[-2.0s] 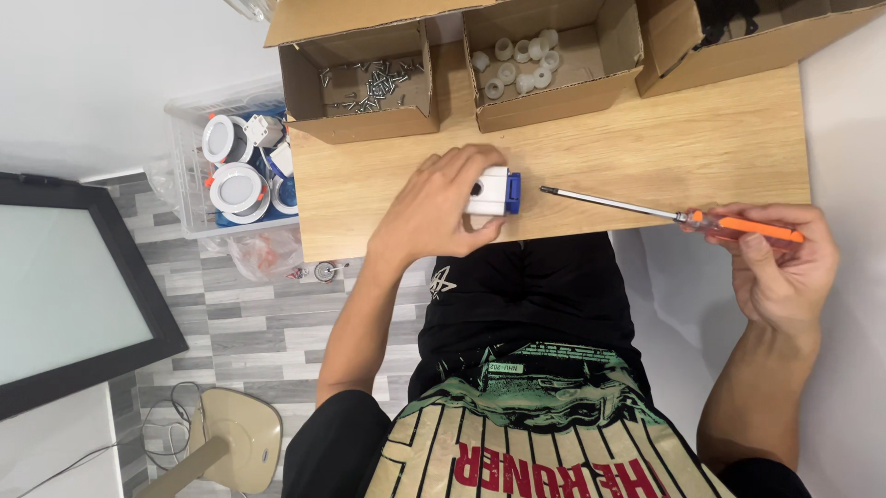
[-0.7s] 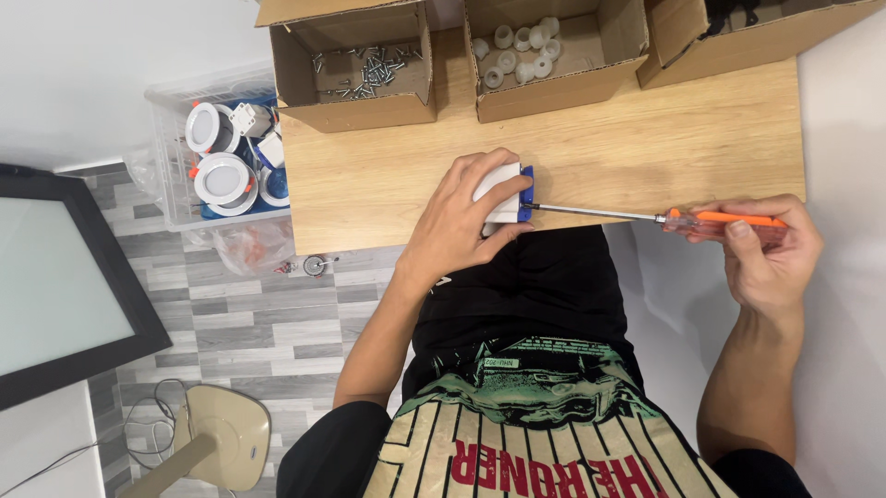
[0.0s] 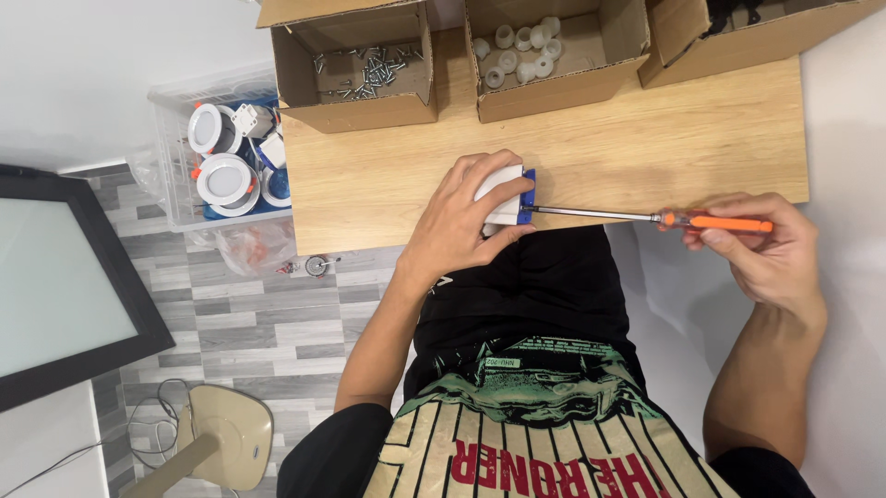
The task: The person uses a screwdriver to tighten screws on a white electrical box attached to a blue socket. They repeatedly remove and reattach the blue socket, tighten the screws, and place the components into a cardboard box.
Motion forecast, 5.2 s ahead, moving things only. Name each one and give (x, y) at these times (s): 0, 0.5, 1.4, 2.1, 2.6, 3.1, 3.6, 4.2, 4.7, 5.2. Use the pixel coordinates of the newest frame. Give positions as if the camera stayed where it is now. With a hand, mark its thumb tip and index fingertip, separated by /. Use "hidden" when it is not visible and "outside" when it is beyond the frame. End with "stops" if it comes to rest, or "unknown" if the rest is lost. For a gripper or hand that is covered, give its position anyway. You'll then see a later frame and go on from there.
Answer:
orange-handled screwdriver: (655, 217) (655, 219) (652, 218) (654, 222) (657, 220) (657, 225) (658, 224) (659, 223) (662, 224) (673, 227)
left hand: (533, 226)/(528, 185) (535, 225)/(529, 183) (533, 224)/(528, 185) (535, 225)/(528, 185) (519, 213)/(529, 184) (520, 214)/(527, 185) (518, 213)/(525, 186) (519, 212)/(524, 187) (524, 209)/(524, 187) (532, 214)/(530, 203)
right hand: (707, 238)/(716, 216) (713, 228)/(710, 212) (696, 232)/(707, 205) (704, 222)/(704, 215) (711, 220)/(708, 213) (710, 227)/(708, 218) (713, 224)/(711, 216) (709, 232)/(720, 219) (711, 245)/(726, 230) (725, 249)/(742, 239)

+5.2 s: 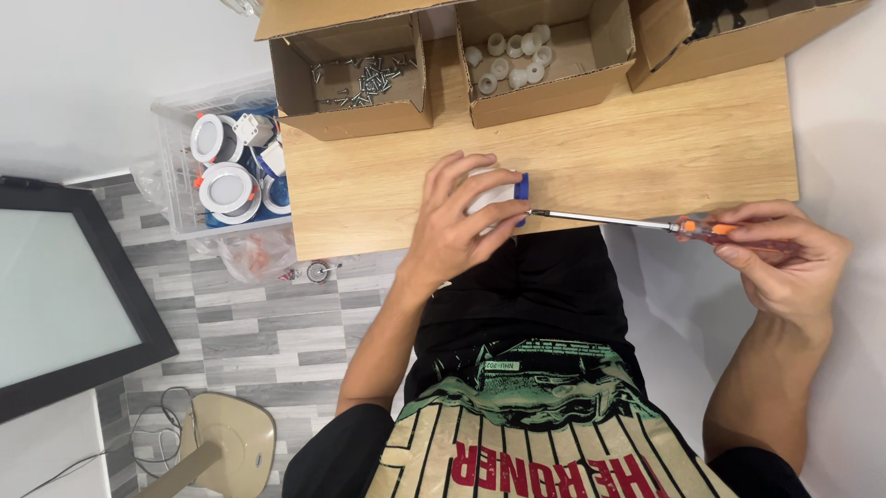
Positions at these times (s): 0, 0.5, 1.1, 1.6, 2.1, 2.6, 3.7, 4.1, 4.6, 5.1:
left hand: (526, 216)/(524, 205) (390, 86)/(365, 94) (531, 223)/(514, 170) (532, 219)/(520, 196) (530, 218)/(524, 192) (528, 219)/(526, 193) (529, 219)/(526, 194) (529, 218)/(526, 194) (529, 220)/(525, 194) (520, 218)/(526, 192)
right hand: (719, 248)/(735, 238) (738, 241)/(753, 227) (750, 224)/(749, 215) (742, 231)/(743, 220) (734, 224)/(731, 218) (712, 218)/(693, 255) (692, 257)/(716, 214) (697, 248)/(707, 233) (696, 242)/(705, 229) (696, 239)/(705, 226)

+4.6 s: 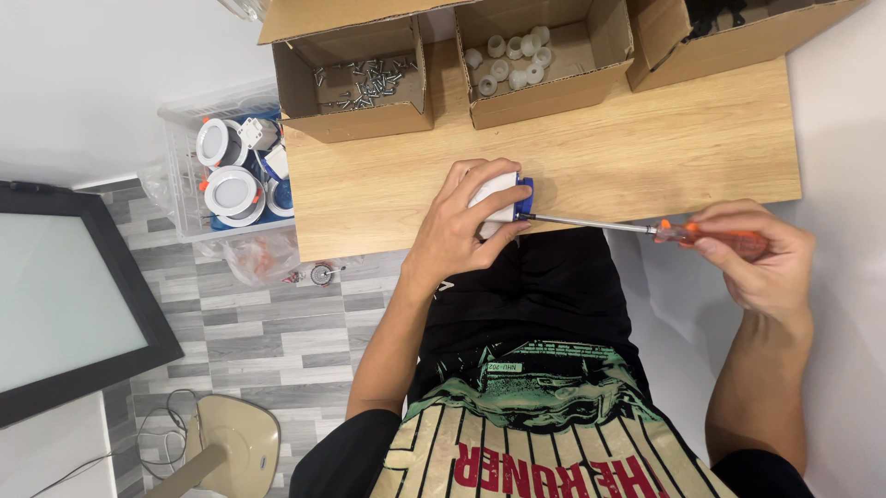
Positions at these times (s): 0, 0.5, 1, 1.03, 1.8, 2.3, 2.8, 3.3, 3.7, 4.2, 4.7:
orange-handled screwdriver: (651, 230) (651, 225) (650, 229) (651, 228) (651, 224) (655, 228) (661, 228) (661, 232) (668, 237) (694, 240) (684, 196)
left hand: (529, 219)/(524, 193) (520, 217)/(525, 191) (514, 218)/(525, 192) (514, 218)/(525, 192) (511, 216)/(524, 192) (514, 215)/(523, 192) (518, 213)/(521, 195) (515, 211)/(518, 197) (513, 212)/(517, 219) (421, 124)/(421, 128) (516, 217)/(493, 155)
right hand: (697, 241)/(706, 228) (697, 238)/(705, 224) (701, 236)/(701, 222) (700, 238)/(704, 224) (693, 247)/(711, 207) (696, 252)/(723, 224) (706, 256)/(728, 242) (699, 254)/(715, 237) (706, 259)/(723, 269) (738, 272)/(765, 273) (749, 219)/(769, 204)

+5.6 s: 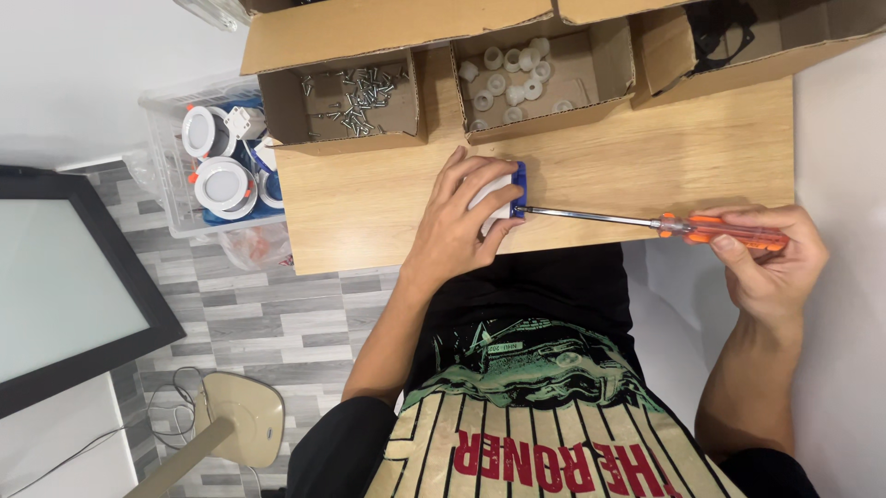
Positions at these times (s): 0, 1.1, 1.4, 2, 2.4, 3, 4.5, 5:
right hand: (717, 233)/(736, 223) (710, 227)/(703, 222) (697, 243)/(710, 222) (691, 247)/(706, 235) (692, 237)/(700, 218) (695, 243)/(708, 229) (698, 230)/(698, 216) (704, 219)/(696, 215)

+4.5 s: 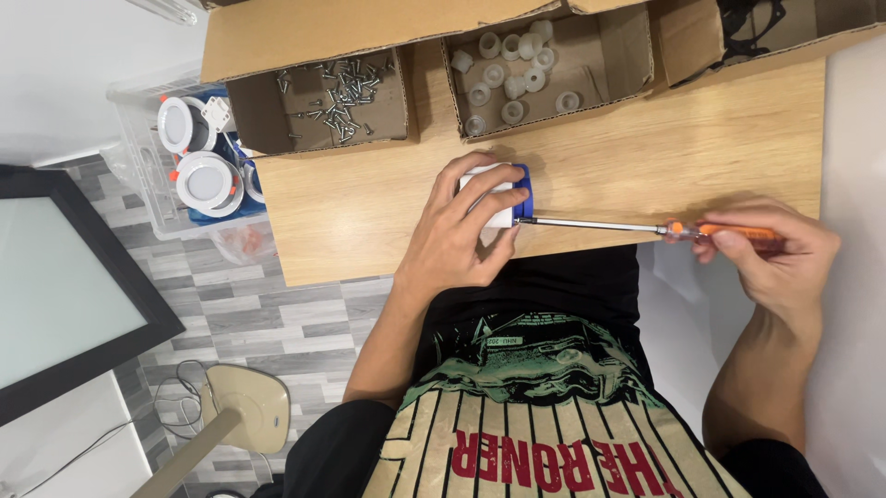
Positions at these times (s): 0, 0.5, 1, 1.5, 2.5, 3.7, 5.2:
orange-handled screwdriver: (658, 230) (655, 229) (656, 228) (657, 227) (668, 237) (665, 187) (642, 168)
white electrical box: (486, 196) (487, 197) (487, 198) (485, 198) (477, 206) (457, 216) (457, 216)
blue socket with black back: (523, 192) (522, 193) (522, 194) (522, 194) (511, 195) (508, 204) (551, 254)
left hand: (514, 224)/(523, 197) (512, 222)/(522, 197) (514, 222)/(521, 200) (514, 220)/(520, 200) (519, 217)/(507, 228) (450, 190)/(433, 178) (522, 300)/(501, 261)
right hand: (712, 232)/(711, 216) (718, 220)/(709, 215) (711, 238)/(716, 203) (706, 257)/(720, 205) (715, 261)/(735, 245) (702, 203)/(732, 187) (541, 280)/(549, 217)

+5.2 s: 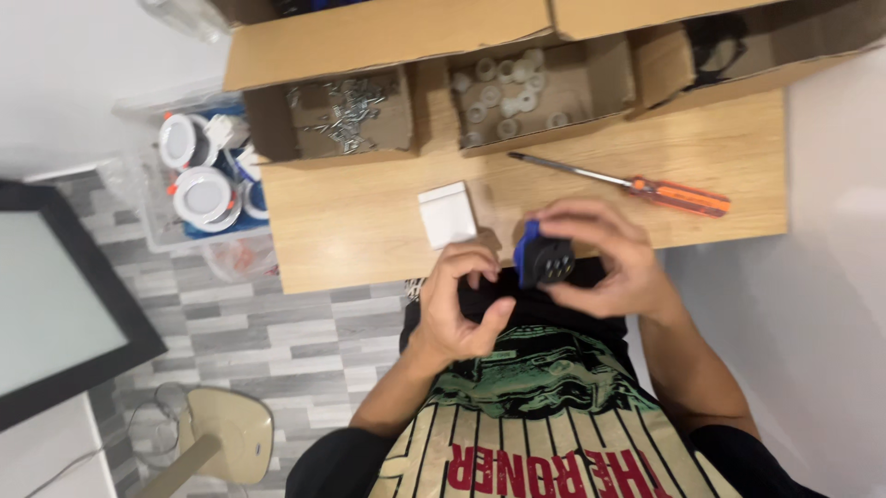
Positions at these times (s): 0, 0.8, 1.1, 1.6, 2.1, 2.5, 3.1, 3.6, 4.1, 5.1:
orange-handled screwdriver: (622, 183) (622, 183) (622, 183) (622, 183) (617, 185) (626, 227) (555, 294) (553, 295) (550, 293) (542, 294)
blue socket with black back: (543, 256) (545, 280) (514, 267) (530, 271) (533, 262) (523, 268) (498, 252) (498, 250) stops
left hand: (516, 302)/(496, 267) (502, 274)/(543, 267) (474, 263)/(521, 247) (508, 297)/(522, 239) (532, 302)/(531, 219) (553, 303)/(527, 215) (530, 249)/(511, 222) (518, 240)/(508, 230) (515, 236)/(500, 226) (514, 233)/(500, 224)
right hand: (533, 286)/(540, 225) (554, 285)/(552, 284) (683, 326)/(653, 308) (797, 72)/(815, 44) (615, 192)/(621, 176) (626, 236)/(619, 217) (583, 322)/(561, 290) (571, 324)/(553, 289) (571, 317)/(550, 285) (559, 317)/(540, 286)

